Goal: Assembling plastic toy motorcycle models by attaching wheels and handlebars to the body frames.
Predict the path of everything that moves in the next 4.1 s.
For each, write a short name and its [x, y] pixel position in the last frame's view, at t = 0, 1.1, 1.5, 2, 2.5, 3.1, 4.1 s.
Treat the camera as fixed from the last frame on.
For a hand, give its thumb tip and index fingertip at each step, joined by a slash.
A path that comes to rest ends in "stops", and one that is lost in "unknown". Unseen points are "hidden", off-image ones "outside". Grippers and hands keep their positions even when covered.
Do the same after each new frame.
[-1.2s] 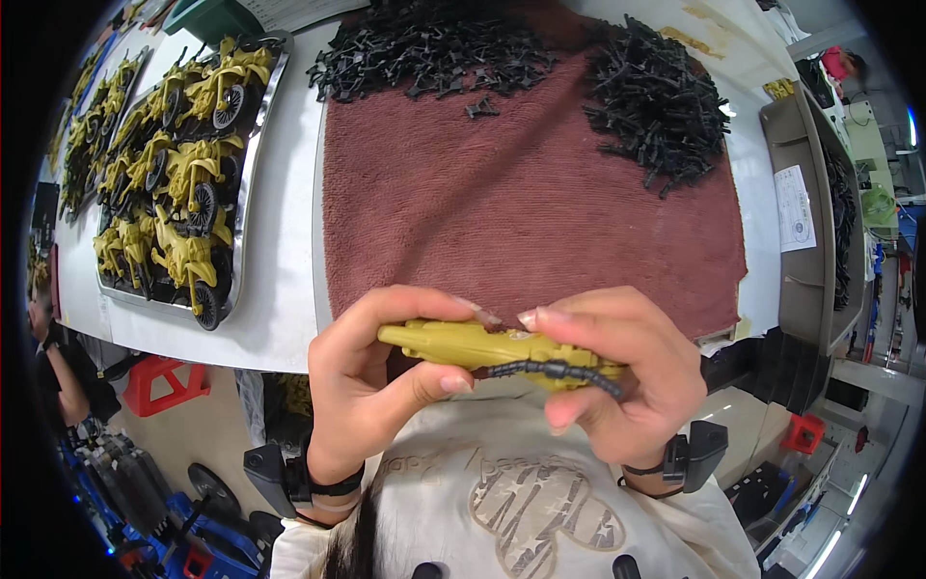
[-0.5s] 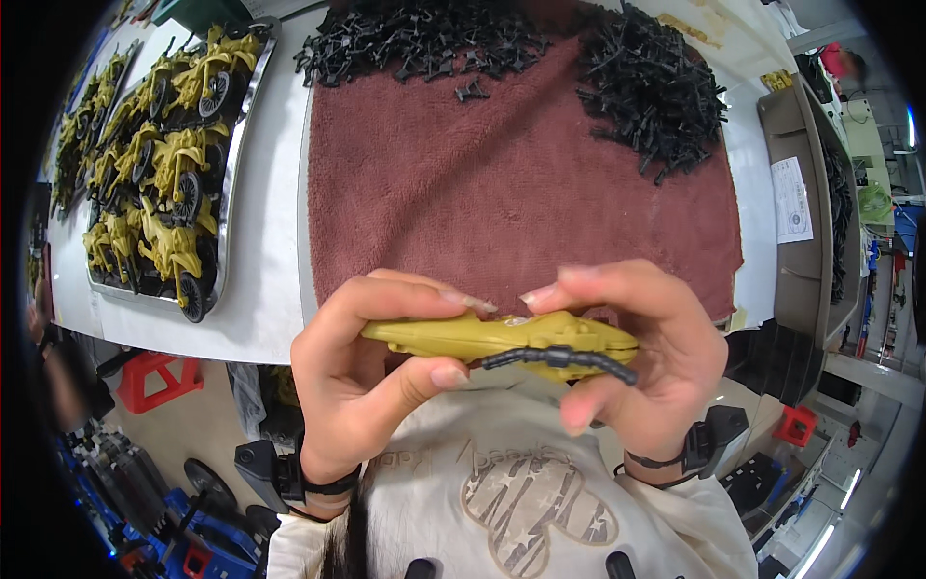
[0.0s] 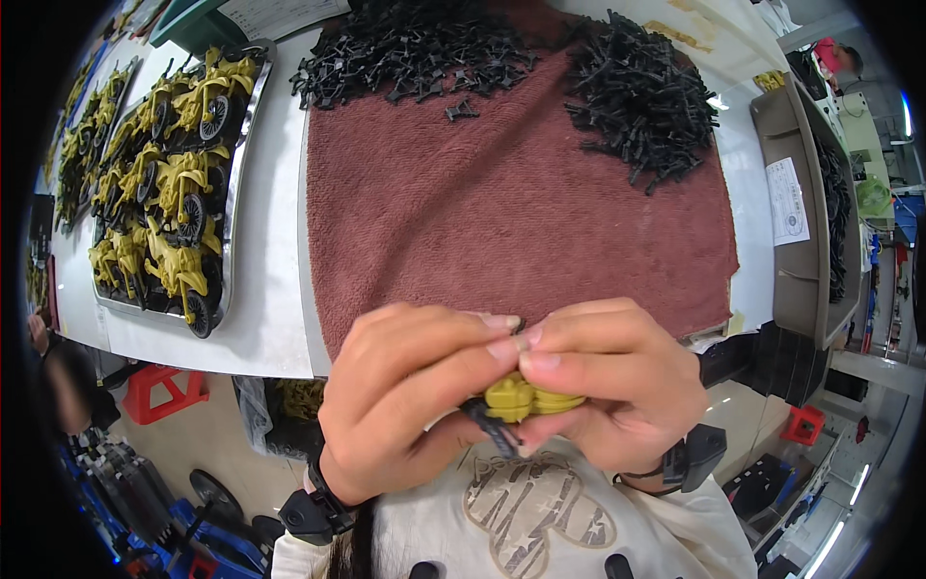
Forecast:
yellow toy motorcycle: [514, 395] [475, 327] [543, 346] [524, 366] [520, 413] [508, 375] [504, 424]
left hand: [497, 389]/[506, 344] [475, 374]/[424, 286] [505, 421]/[466, 321] [478, 392]/[471, 348] [465, 415]/[482, 388] [468, 409]/[457, 360] [487, 420]/[467, 400]
right hand: [510, 435]/[530, 360] [599, 332]/[593, 253] [528, 385]/[533, 295] [487, 399]/[498, 321] [491, 438]/[499, 374] [489, 404]/[503, 337] [479, 438]/[479, 386]

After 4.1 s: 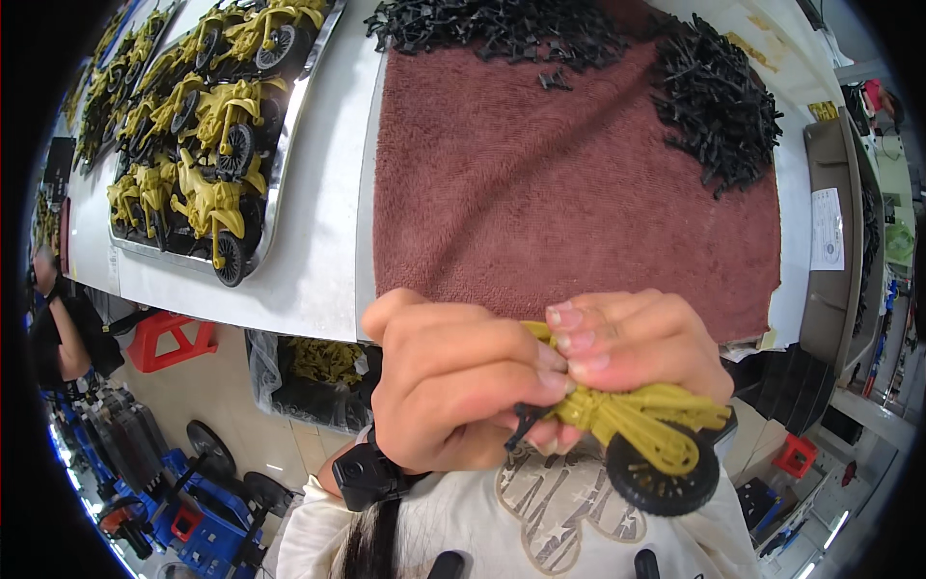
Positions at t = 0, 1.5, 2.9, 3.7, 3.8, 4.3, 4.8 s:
yellow toy motorcycle: [586, 407] [589, 340] [559, 390] [519, 353] [502, 349] [503, 381] [497, 358]
left hand: [561, 402]/[559, 379] [538, 374]/[548, 313] [546, 410]/[550, 384] [504, 401]/[490, 317] [468, 397]/[429, 306] [516, 430]/[467, 358] [504, 411]/[457, 336]
right hand: [546, 420]/[575, 364] [567, 371]/[651, 254] [580, 401]/[586, 390] [538, 376]/[548, 312] [547, 401]/[571, 316] [533, 419]/[564, 346] [529, 412]/[549, 326]

